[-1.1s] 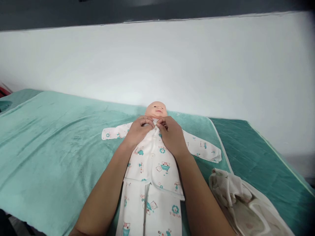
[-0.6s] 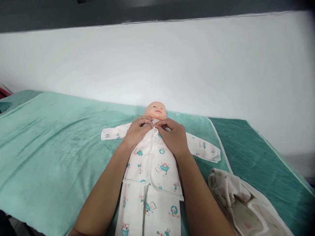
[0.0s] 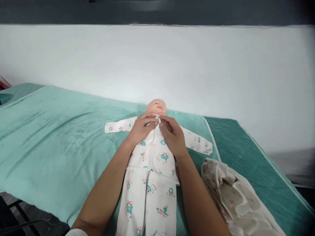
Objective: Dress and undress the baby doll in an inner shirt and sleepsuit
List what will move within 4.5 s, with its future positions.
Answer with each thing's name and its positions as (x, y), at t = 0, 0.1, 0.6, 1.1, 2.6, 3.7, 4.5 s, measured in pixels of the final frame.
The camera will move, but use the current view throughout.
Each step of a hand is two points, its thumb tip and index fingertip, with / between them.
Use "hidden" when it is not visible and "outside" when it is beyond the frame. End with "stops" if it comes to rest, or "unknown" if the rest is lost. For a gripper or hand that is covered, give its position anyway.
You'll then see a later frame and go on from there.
left hand: (157, 123)/(161, 124) (156, 127)/(160, 127) (155, 130)/(155, 131) (156, 133)/(156, 134) (155, 132)/(157, 131) (156, 148)/(154, 148) (156, 149)/(155, 149)
right hand: (161, 124)/(159, 118) (161, 129)/(159, 122) (161, 136)/(160, 133) (159, 133)/(158, 134) (159, 133)/(158, 135) (156, 147)/(156, 148) (155, 147)/(157, 148)

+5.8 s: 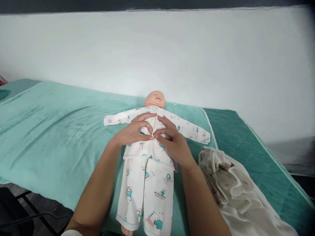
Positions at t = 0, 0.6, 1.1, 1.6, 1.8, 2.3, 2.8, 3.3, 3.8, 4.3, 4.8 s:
baby doll: (153, 125) (153, 125) (153, 125) (153, 125) (153, 125) (153, 125) (153, 125) (153, 125) (150, 130) (152, 132) (161, 132)
white baby shirt with teal print: (153, 134) (152, 132) (154, 133) (174, 133) (167, 123) (177, 132) (178, 128) (179, 133) (174, 123) (129, 132) (130, 136)
left hand: (154, 138)/(152, 136) (154, 138)/(155, 133) (155, 138)/(153, 136) (128, 108)/(128, 110) (139, 114)/(137, 112) (126, 111)/(126, 116) (136, 115)/(142, 110) (125, 113)/(132, 112) (124, 113)/(128, 111) (122, 113)/(126, 108) (120, 118)/(125, 115)
right hand: (154, 134)/(154, 136) (154, 133)/(154, 136) (161, 129)/(162, 133) unknown

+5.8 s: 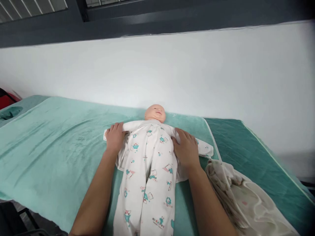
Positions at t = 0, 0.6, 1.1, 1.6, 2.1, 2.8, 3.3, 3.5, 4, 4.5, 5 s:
baby doll: (152, 142) (152, 142) (147, 138) (145, 138) (141, 134) (138, 135) (142, 139) stops
white baby pants with teal print: (148, 178) (148, 178) (148, 178) (148, 178) (148, 178) (148, 178) (148, 178) (140, 180) (139, 184) (139, 192) (140, 191)
left hand: (125, 130)/(124, 123) (173, 138)/(171, 136) (172, 133)/(173, 130) (176, 139)/(178, 136) (172, 131)/(173, 129) (169, 128)/(172, 125) (140, 131)/(141, 124) (126, 135)/(129, 129) (134, 138)/(130, 130) (133, 141)/(131, 139) (129, 140)/(128, 142)
right hand: (175, 137)/(175, 129) (179, 135)/(178, 133) (187, 134)/(183, 135) (185, 134)/(183, 137) (191, 133)/(186, 134) (188, 135)/(185, 131) (177, 138)/(181, 123) (157, 138)/(154, 129) (144, 138)/(146, 127) (138, 139)/(147, 138) (156, 157)/(163, 161)

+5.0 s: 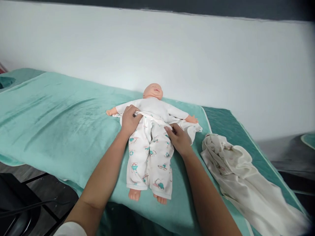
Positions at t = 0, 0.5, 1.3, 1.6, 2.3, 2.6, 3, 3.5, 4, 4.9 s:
white baby pants with teal print: (150, 154) (151, 158) (151, 150) (152, 148) (150, 156) (149, 158) (149, 159) (149, 160) outside hidden
left hand: (140, 114)/(139, 115) (139, 131)/(136, 133) (140, 120)/(140, 116) (141, 120)/(143, 118) (145, 139)/(141, 136) (144, 145)/(139, 146) (145, 157)/(139, 151) (144, 186)/(142, 156) outside unknown
right hand: (165, 127)/(169, 133) (165, 127)/(167, 129) (162, 132)/(166, 133) (162, 128)/(168, 131) (164, 143)/(171, 152) (159, 145)/(164, 145) (162, 145)/(167, 151) (151, 180)/(160, 164) outside unknown

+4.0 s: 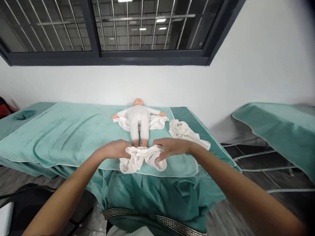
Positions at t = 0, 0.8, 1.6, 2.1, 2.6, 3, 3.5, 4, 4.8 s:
baby doll: (139, 115) (139, 115) (139, 115) (142, 117) (119, 109) (104, 112) stops
white baby shirt with teal print: (156, 123) (156, 123) (156, 123) (156, 123) (156, 123) (156, 123) (143, 123) (149, 119) (148, 121)
white baby pants with teal print: (143, 157) (155, 148) (123, 141) (124, 139) (124, 139) (124, 139) (121, 136) (131, 129) (144, 133)
left hand: (132, 157)/(129, 156) (123, 122)/(114, 120) (124, 126)/(122, 120) (140, 118)/(139, 116) (114, 107)/(116, 109) (100, 113)/(101, 116) (119, 124)/(116, 125) (138, 118)/(142, 112) (142, 116)/(144, 106)
right hand: (158, 160)/(156, 152) (165, 79)/(172, 83) (133, 110)/(136, 108) (140, 106)/(148, 103) (120, 100)/(124, 100) (107, 104)/(112, 103) (133, 116)/(139, 116) (142, 111)/(144, 115) (145, 127)/(140, 125)

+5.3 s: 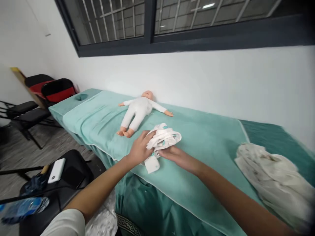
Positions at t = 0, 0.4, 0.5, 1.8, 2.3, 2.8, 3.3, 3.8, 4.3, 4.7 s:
white baby shirt with teal print: (164, 138) (87, 139) (86, 142) (81, 167) stops
white baby pants with teal print: (156, 151) (92, 148) (91, 150) (80, 171) stops
plain cream baby garment: (278, 187) (278, 187) (278, 187) (278, 187) (278, 187) (271, 180) (197, 165) (197, 164) (193, 162) (194, 163)
cream baby garment with green print: (252, 159) (252, 159) (252, 159) (252, 159) (252, 159) (256, 154) (189, 137) (206, 135) outside (285, 186)
left hand: (153, 147)/(156, 132) (85, 145)/(84, 135) unknown
right hand: (158, 150)/(152, 139) (158, 163)/(154, 157) (167, 163)/(162, 158) (186, 210)/(181, 209) (275, 222)/(272, 205) (261, 168)/(277, 161) (197, 151)/(201, 144) (211, 143)/(214, 142) outside (288, 197)/(292, 186)

